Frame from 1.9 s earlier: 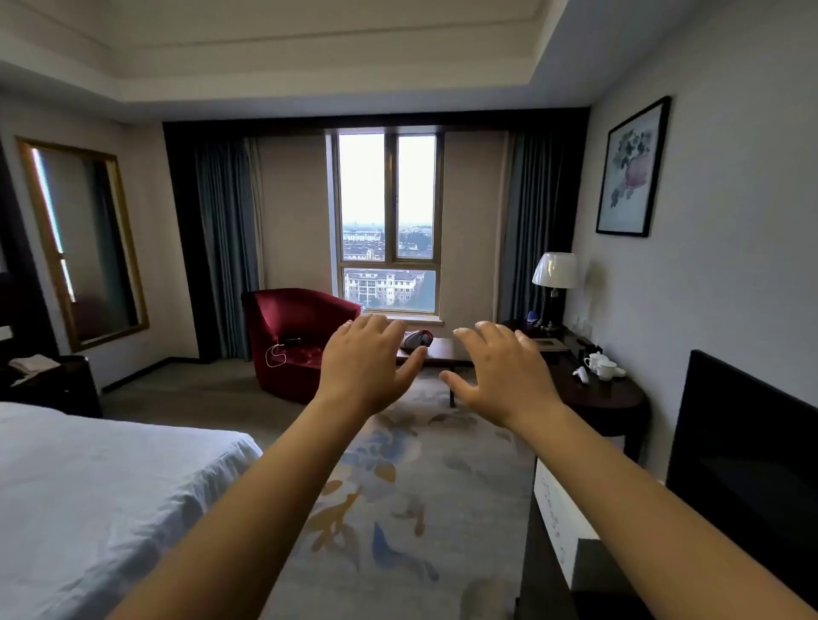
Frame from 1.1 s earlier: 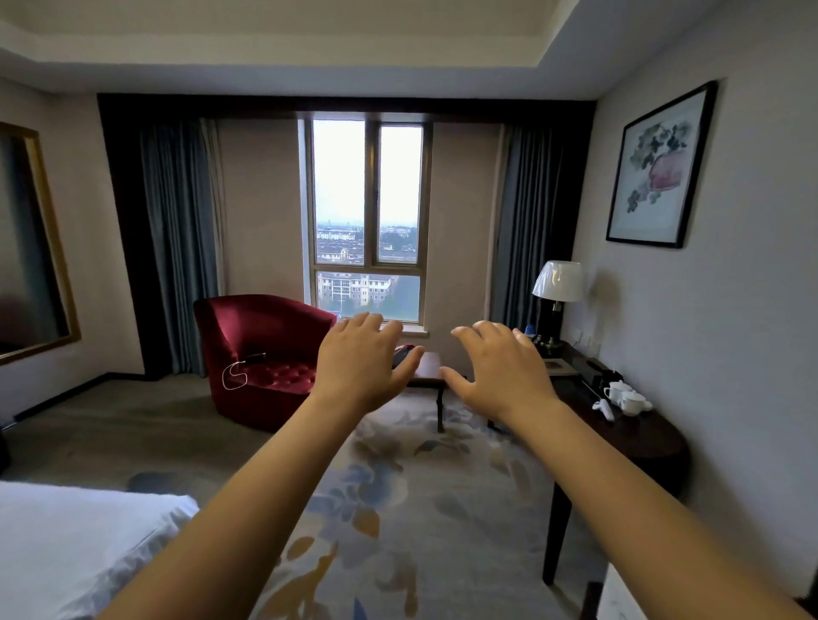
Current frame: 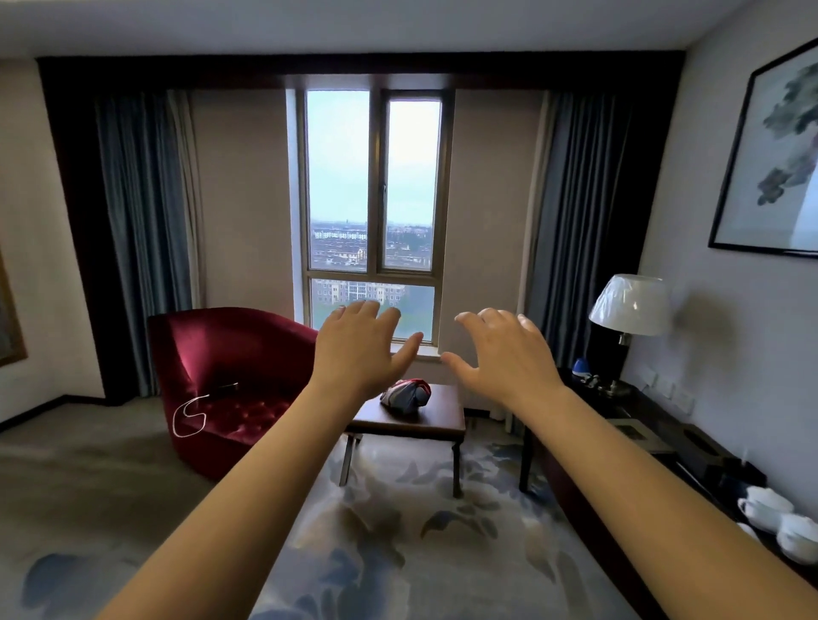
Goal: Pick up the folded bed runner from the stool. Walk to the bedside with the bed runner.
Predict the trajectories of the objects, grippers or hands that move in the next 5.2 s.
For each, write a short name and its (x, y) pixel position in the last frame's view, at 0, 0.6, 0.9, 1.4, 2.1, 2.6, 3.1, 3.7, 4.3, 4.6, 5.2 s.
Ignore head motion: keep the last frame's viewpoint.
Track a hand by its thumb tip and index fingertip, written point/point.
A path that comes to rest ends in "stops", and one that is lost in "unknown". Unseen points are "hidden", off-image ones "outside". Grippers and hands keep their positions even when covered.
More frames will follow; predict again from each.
blue-gray bed runner with red trim: (405, 398) (405, 398) (405, 398) (405, 398) (405, 398) (405, 398) (405, 398) (407, 396) (406, 412) (408, 411) (417, 363)
left hand: (417, 332)/(393, 317) (406, 287)/(393, 284) (415, 269)/(403, 267) (419, 263)/(409, 261) (414, 259)/(406, 259) (415, 262)/(407, 262) (408, 314)/(403, 315) (408, 376)/(404, 377) (400, 401)/(406, 388) (401, 398)/(404, 390) (411, 349)/(414, 342)
right hand: (442, 353)/(456, 317) (420, 297)/(430, 279) (422, 280)/(430, 266) (427, 270)/(433, 259) (419, 263)/(424, 256) (418, 268)/(421, 262) (414, 320)/(414, 314) (411, 380)/(412, 375) (418, 398)/(410, 387) (416, 394)/(410, 388) (425, 346)/(421, 341)

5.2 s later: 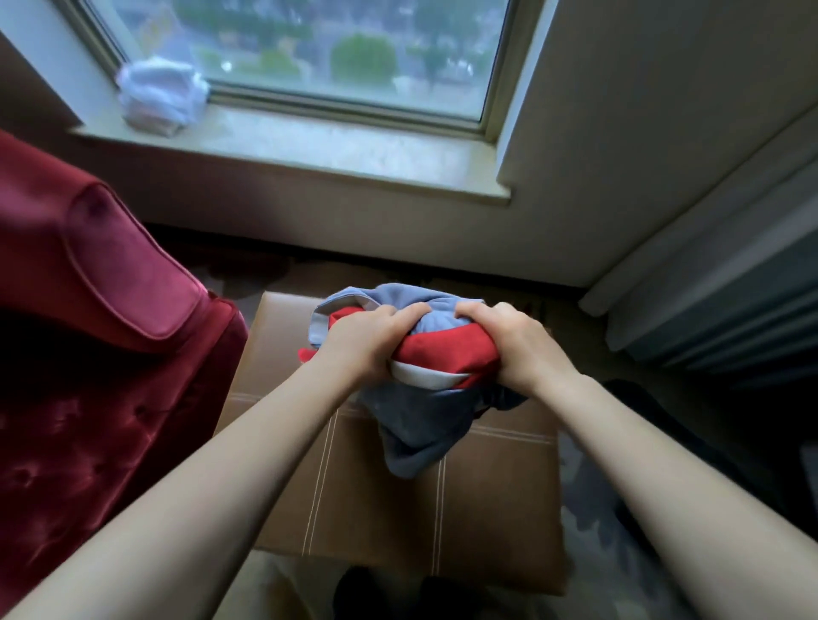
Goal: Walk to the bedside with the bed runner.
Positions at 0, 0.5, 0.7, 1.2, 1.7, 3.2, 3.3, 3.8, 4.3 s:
blue-gray bed runner with red trim: (432, 364) (493, 176) (520, 29) outside hidden hidden hidden hidden hidden
left hand: (403, 358)/(422, 302) (494, 101)/outside outside unknown
right hand: (475, 350)/(456, 310) (741, 38)/outside unknown

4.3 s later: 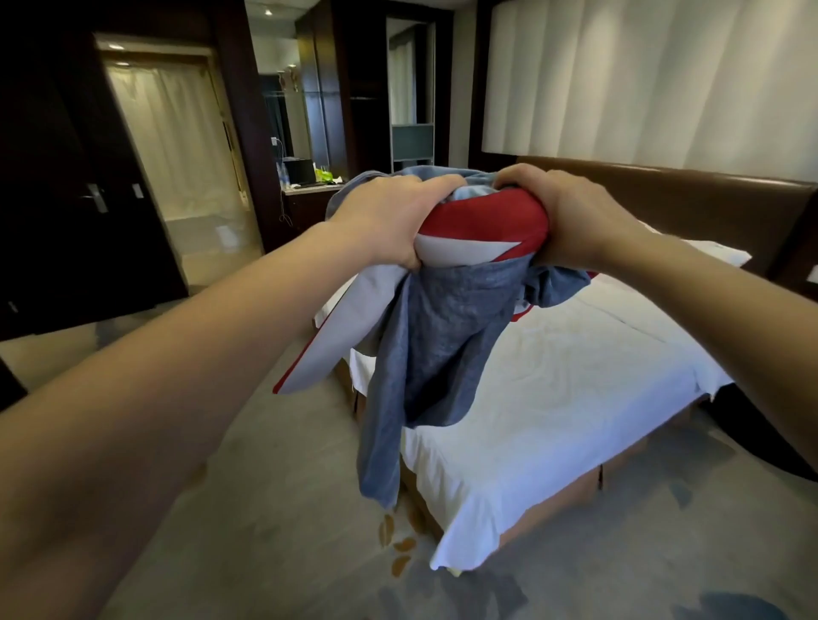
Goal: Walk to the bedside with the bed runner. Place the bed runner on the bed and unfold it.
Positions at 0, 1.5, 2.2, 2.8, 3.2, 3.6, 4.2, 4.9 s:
blue-gray bed runner with red trim: (450, 288) (416, 196) (398, 189) (407, 176) (407, 189) (407, 220) (413, 271) (421, 313)
left hand: (429, 264)/(460, 186) (405, 186)/(422, 149) (394, 181)/(409, 153) (404, 168)/(416, 143) (406, 183)/(420, 161) (410, 212)/(424, 199) (413, 269)/(429, 258) (422, 309)/(437, 304)
right hand: (515, 261)/(493, 185) (440, 182)/(432, 152) (418, 180)/(414, 153) (424, 168)/(421, 146) (421, 184)/(424, 163) (420, 218)/(426, 201) (425, 279)/(432, 263) (436, 323)/(446, 311)

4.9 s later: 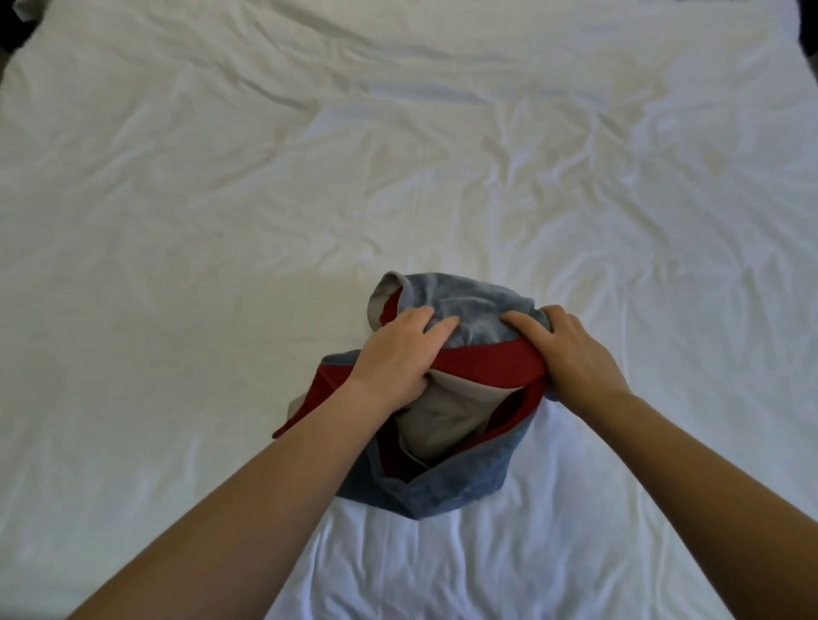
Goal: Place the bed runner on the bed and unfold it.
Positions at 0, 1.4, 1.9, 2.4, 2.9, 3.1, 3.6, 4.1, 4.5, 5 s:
blue-gray bed runner with red trim: (445, 384) (435, 378) (423, 372) (357, 347) (329, 342) (310, 362) (374, 359) (472, 323) (499, 336) (504, 327)
left hand: (425, 362)/(451, 307) (395, 499)/(382, 416) (323, 412)/(325, 429) (204, 337)/(215, 332) (218, 344)/(234, 322) (264, 348)/(275, 313) (330, 338)/(329, 347) (445, 273)/(453, 276) (478, 282)/(493, 270) (398, 264)/(395, 273)
right hand: (535, 378)/(508, 310) (451, 503)/(405, 439) (422, 441)/(418, 447) (300, 347)/(299, 338) (248, 350)/(250, 331) (296, 336)/(314, 305) (399, 328)/(376, 292) (605, 303)/(567, 263) (572, 314)/(560, 254) (676, 275)/(663, 270)

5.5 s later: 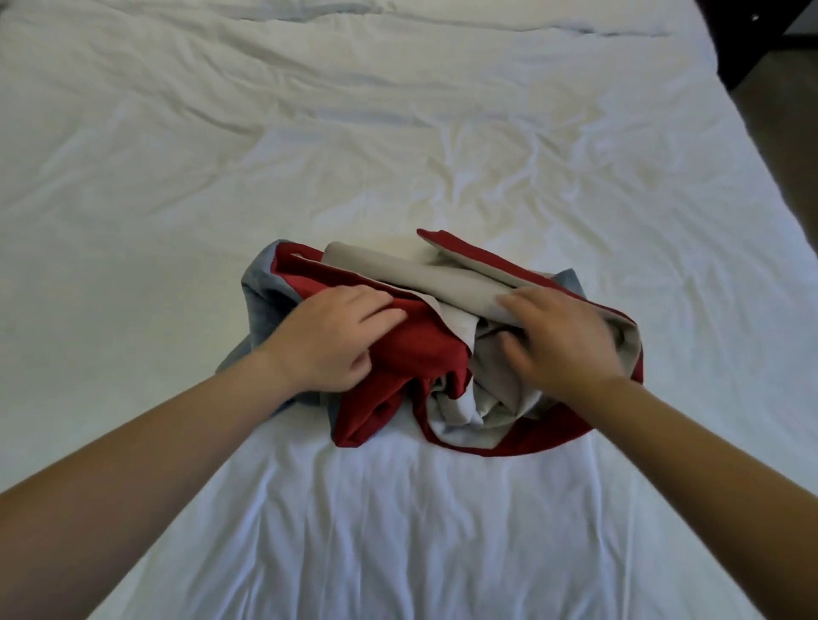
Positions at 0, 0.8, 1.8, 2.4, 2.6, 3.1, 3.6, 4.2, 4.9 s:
blue-gray bed runner with red trim: (447, 343) (404, 325) (383, 327) (420, 332) (431, 333) (535, 341) (523, 354) (463, 348) (421, 309)
left hand: (359, 345)/(389, 313) (265, 310)/(269, 314) (309, 260)/(325, 250) (431, 240)/(443, 232) (452, 237)/(461, 234) (621, 231)/(642, 236) (629, 250)/(637, 241) (442, 320)/(454, 308) (370, 194)/(373, 190)
right hand: (505, 334)/(497, 304) (324, 322)/(319, 319) (447, 274)/(442, 246) (505, 285)/(504, 270) (542, 274)/(533, 265) (749, 293)/(740, 280) (685, 293)/(691, 271) (492, 337)/(486, 303) (417, 207)/(411, 194)

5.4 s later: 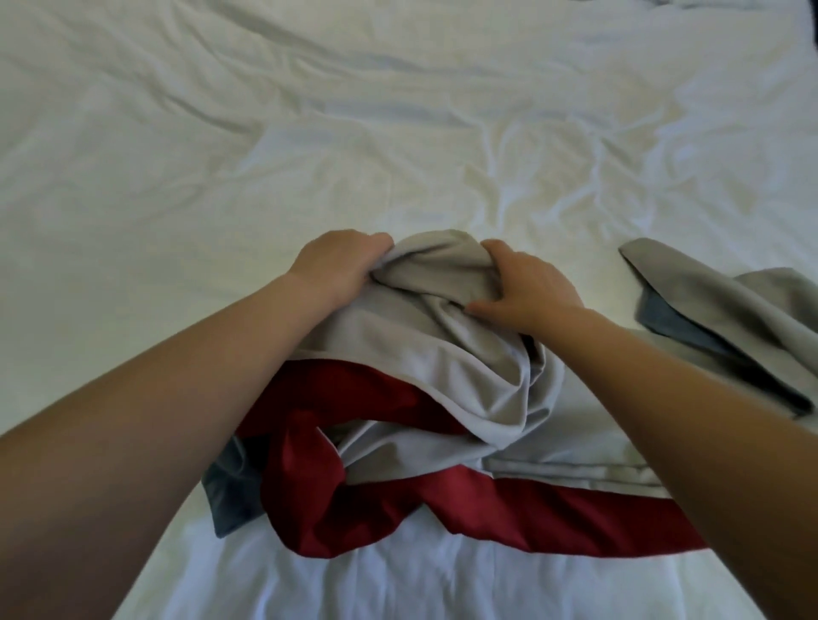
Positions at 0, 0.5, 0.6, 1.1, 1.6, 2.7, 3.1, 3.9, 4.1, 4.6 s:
blue-gray bed runner with red trim: (454, 390) (337, 388) (303, 398) (183, 436) (191, 449) (91, 398) (217, 426) (328, 411) (338, 411) (349, 449)
left hand: (370, 262)/(379, 251) (158, 247)/(181, 238) (78, 257)/(105, 246) outside (89, 348)/(107, 289) outside (62, 331)/(83, 307) (267, 307)/(282, 294) (272, 309)/(289, 296) (241, 376)/(245, 387)
right hand: (467, 305)/(481, 251) (315, 241)/(289, 198) (249, 241)/(222, 200) (47, 333)/(26, 312) (101, 376)/(116, 283) outside (233, 335)/(239, 298) (383, 339)/(380, 306) (389, 336)/(390, 313) (408, 371)/(406, 373)

